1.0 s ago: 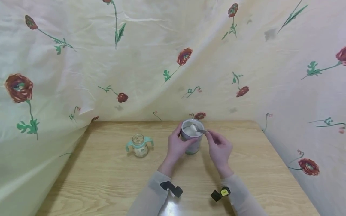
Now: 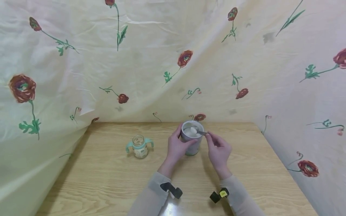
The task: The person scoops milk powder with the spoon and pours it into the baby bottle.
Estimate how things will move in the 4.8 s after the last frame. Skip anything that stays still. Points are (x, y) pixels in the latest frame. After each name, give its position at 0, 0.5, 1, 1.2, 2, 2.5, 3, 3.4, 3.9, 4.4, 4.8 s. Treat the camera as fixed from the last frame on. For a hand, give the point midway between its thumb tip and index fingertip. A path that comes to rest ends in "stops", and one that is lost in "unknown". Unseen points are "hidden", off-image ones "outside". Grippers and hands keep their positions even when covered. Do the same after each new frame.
metal measuring spoon: (201, 133) (200, 133) (199, 133) (199, 133) (200, 131) (199, 130) (194, 129) (191, 128) (180, 132) (163, 133) (151, 134)
left hand: (197, 130) (196, 131) (196, 131) (195, 131) (194, 131) (190, 131) (180, 130) (167, 129) (148, 131) (140, 137) (142, 139)
right hand: (214, 135) (212, 135) (212, 134) (213, 134) (215, 132) (214, 130) (210, 129) (206, 129) (194, 133) (178, 133) (166, 132)

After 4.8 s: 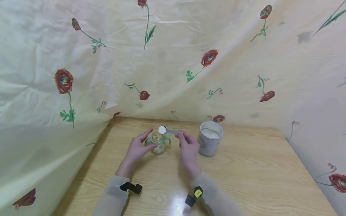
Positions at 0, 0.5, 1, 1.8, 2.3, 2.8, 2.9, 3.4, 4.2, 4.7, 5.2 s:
metal measuring spoon: (171, 131) (167, 134) (166, 135) (165, 139) (165, 140) (165, 140) (165, 140) (165, 140) (165, 139) (166, 137) (166, 135)
right hand: (186, 131) (181, 133) (179, 134) (172, 140) (171, 142) (172, 142) (173, 140) (172, 141) (173, 139) (176, 137) (178, 135)

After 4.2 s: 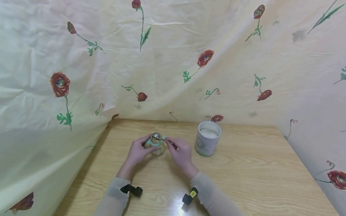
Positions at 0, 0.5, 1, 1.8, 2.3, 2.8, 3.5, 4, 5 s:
metal measuring spoon: (163, 140) (164, 138) (164, 136) (181, 127) (204, 123) (211, 125) (211, 129) (208, 131) (207, 134)
left hand: (162, 141) (161, 141) (161, 141) (163, 134) (175, 132) (190, 133) (206, 135) stops
right hand: (171, 140) (174, 138) (176, 136) (195, 128) (218, 126) (226, 126) (221, 128) (216, 129) (212, 132)

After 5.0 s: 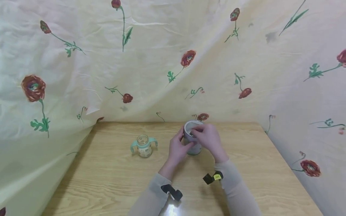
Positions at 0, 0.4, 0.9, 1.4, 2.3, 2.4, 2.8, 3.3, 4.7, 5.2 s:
metal measuring spoon: (193, 132) (197, 131) (204, 130) (204, 129) (203, 129) (203, 129) (203, 128) (203, 128) (203, 127) (202, 126)
right hand: (198, 130) (208, 128) (218, 129) (219, 129) (219, 129) (219, 129) (219, 128) (218, 128) stops

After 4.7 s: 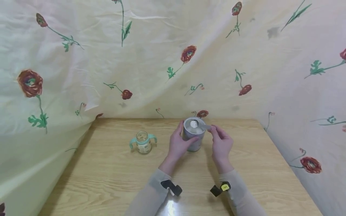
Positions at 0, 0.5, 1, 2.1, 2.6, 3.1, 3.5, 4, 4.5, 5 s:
metal measuring spoon: (202, 126) (202, 124) (196, 123) (165, 129) (154, 131) (150, 134) (150, 136) (149, 139) stops
left hand: (196, 128) (189, 127) (175, 126) (147, 134) (147, 137) stops
right hand: (218, 126) (218, 124) (212, 124) (180, 128) (168, 130) (163, 132) (158, 137) (155, 140) (154, 143) (154, 143)

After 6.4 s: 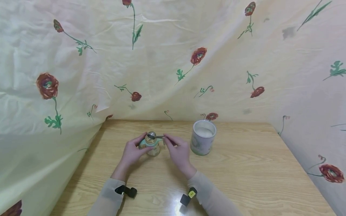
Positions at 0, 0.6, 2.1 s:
metal measuring spoon: (159, 137) (161, 134) (212, 125)
right hand: (169, 137) (173, 134) (224, 125)

